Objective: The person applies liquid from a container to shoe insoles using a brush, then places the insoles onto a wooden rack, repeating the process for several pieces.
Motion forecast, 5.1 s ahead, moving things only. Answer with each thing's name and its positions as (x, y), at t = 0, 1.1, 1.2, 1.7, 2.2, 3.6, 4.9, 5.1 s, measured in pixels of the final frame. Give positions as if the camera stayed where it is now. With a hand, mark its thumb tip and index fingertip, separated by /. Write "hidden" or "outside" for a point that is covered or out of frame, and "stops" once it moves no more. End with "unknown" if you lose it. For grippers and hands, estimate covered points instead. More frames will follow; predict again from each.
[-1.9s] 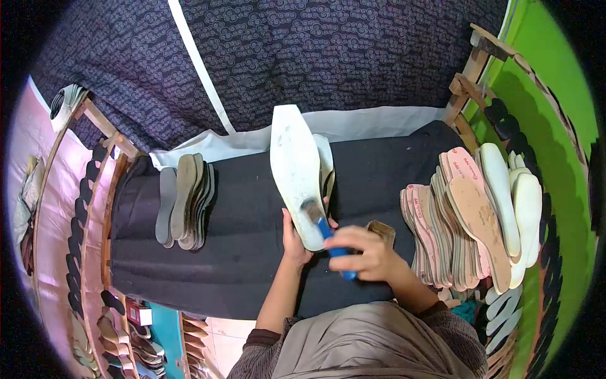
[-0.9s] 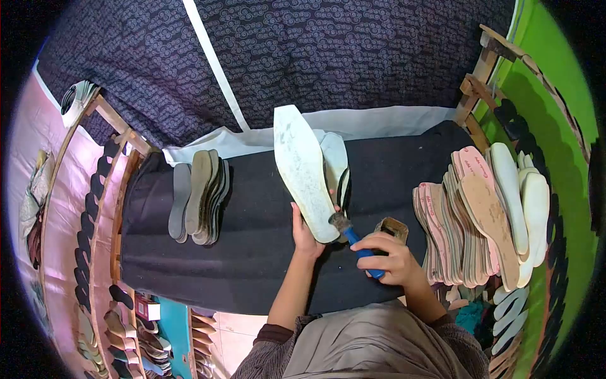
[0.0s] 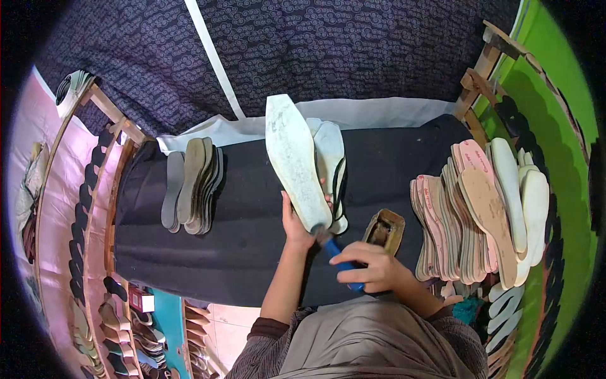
blue-handled brush: (336, 256) (380, 257) stops
white insole: (295, 164) (325, 223) (318, 261) hidden hidden hidden hidden hidden
left hand: (280, 191)/(310, 175) (302, 211)/(339, 200) (299, 232)/(339, 219) (360, 372)/(386, 365) outside outside (272, 378)/(275, 378) (217, 336)/(221, 337)
right hand: (353, 278)/(343, 276) (387, 308)/(384, 292) (377, 330)/(385, 316) outside unknown

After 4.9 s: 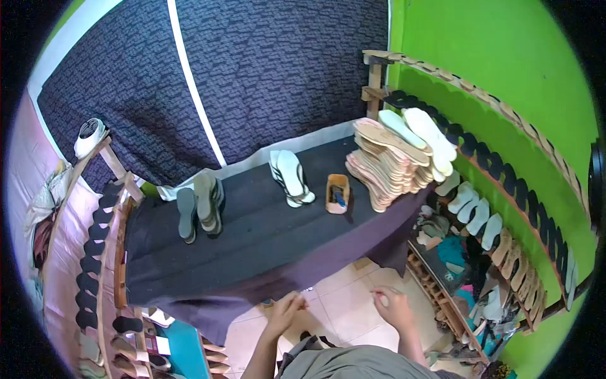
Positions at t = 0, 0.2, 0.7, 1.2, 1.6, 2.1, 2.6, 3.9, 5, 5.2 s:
blue-handled brush: (339, 198) (339, 198) (339, 198) (339, 198) (339, 198) (339, 198) (340, 197) (280, 163) (274, 200) (284, 188)
white insole with black edge: (292, 174) (292, 174) (292, 174) (290, 171) (270, 185) (269, 202) (267, 198) (271, 191) (262, 190) (263, 190)
left hand: (303, 299)/(307, 305) (247, 283)/(250, 287) (240, 238)/(246, 241) (272, 192)/(276, 191) (261, 189)/(264, 188) (263, 196)/(276, 195) (255, 191)/(273, 188) (253, 192)/(280, 187) (244, 190)/(277, 189) (244, 190)/(272, 184)
right hand: (378, 297)/(377, 291) (312, 273)/(310, 267) (289, 198)/(293, 183) (288, 196)/(295, 179) (283, 209)/(286, 188) (323, 202)/(329, 180) (341, 200)/(335, 189) (278, 173)/(278, 165) (280, 208)/(277, 199) (287, 196)/(286, 188)

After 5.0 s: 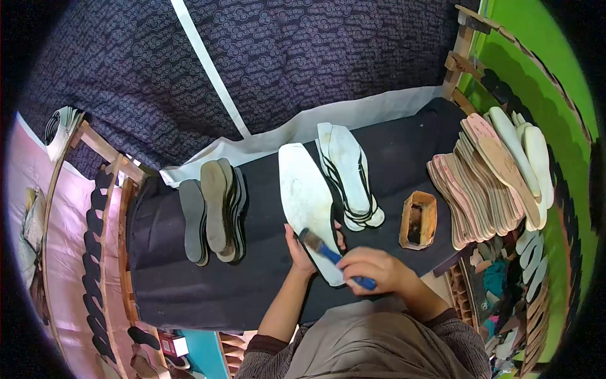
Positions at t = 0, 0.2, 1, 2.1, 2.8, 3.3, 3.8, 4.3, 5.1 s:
blue-handled brush: (336, 259) (355, 237) (366, 277) (438, 241) (432, 251) stops
white insole with black edge: (309, 210) (310, 211) (307, 213) (303, 215) (310, 218) (397, 313) (483, 346) hidden hidden
left hand: (280, 222)/(337, 222) (280, 222)/(329, 212) (284, 223)/(322, 206) (277, 222)/(314, 206) (282, 227)/(324, 213) (371, 337)/(422, 318) (474, 362)/(494, 357) (506, 369)/outside unknown
right hand: (347, 282)/(345, 274) (361, 261)/(364, 251) (368, 287)/(370, 281) (437, 257)/(443, 252) (425, 280)/(454, 264) outside/(431, 358) outside unknown

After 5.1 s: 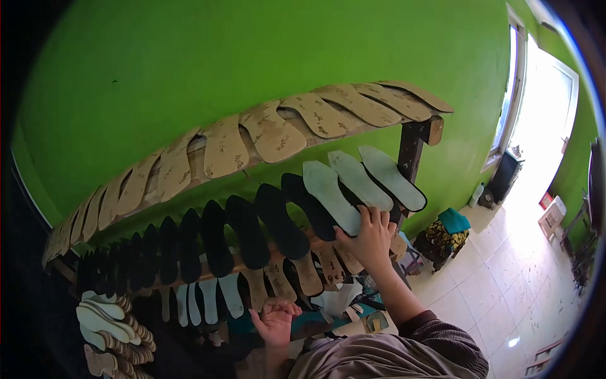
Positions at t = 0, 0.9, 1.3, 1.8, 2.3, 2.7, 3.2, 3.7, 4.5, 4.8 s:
left hand: (246, 309)/(280, 305) (298, 368)/(306, 369) outside unknown
right hand: (339, 230)/(364, 206) (378, 324)/(384, 320) (345, 374)/(349, 372) outside unknown

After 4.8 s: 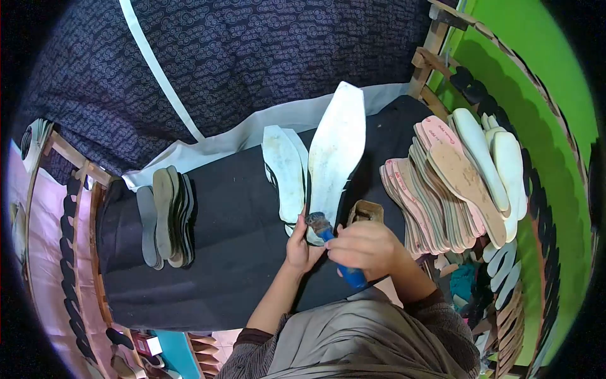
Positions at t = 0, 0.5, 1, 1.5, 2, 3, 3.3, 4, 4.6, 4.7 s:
blue-handled brush: (335, 249) (336, 240) (353, 228) (380, 171) (393, 149) (363, 197) (387, 224) (374, 245) (369, 247) (368, 248)
white insole with black edge: (336, 159) (345, 162) (345, 166) (341, 169) (334, 166) (318, 162) (311, 158) (322, 168) (388, 273) (407, 290)
left hand: (296, 212)/(316, 200) (297, 214)/(315, 203) (302, 217)/(324, 204) (298, 216)/(321, 202) (290, 218)/(317, 200) (284, 214)/(308, 196) (276, 208)/(298, 194) (292, 218)/(311, 208) (348, 321)/(362, 303) (367, 342)/(378, 325)
right hand: (339, 267)/(332, 253) (338, 254)/(335, 240) (360, 241)/(351, 223) (382, 186)/(381, 170) (398, 166)/(395, 148) (363, 209)/(359, 195) (390, 241)/(390, 227) (385, 262)/(378, 253) (370, 350)/(389, 339) (371, 370)/(400, 357)

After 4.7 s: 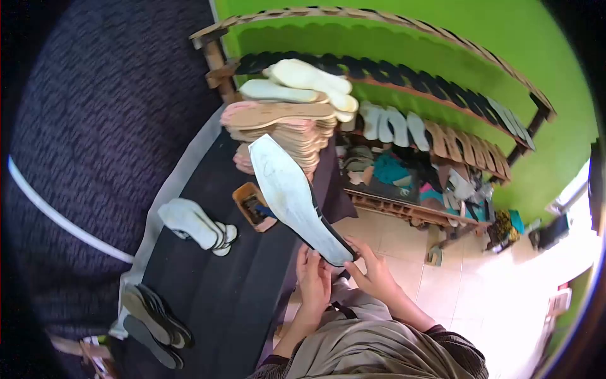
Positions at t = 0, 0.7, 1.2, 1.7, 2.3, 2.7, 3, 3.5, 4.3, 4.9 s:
white insole with black edge: (294, 199) (447, 180) (500, 160) (494, 106) (491, 106) (490, 108) (490, 108) (490, 108) hidden hidden
left hand: (314, 253)/(310, 238) (448, 228)/(446, 216) (491, 199)/(487, 190) (481, 146)/(478, 142) (482, 124)/(480, 122) (481, 150)/(480, 150) (464, 197)/(464, 198) (438, 234)/(438, 238) (241, 341)/(257, 348) (185, 268)/(191, 268)
right hand: (344, 267)/(349, 238) (451, 244)/(477, 217) (503, 202)/(519, 187) (500, 129)/(511, 122) (496, 121)/(505, 118) (501, 149)/(505, 144) (483, 187)/(486, 183) (456, 222)/(458, 217) (314, 282)/(317, 280) (202, 247)/(192, 224)

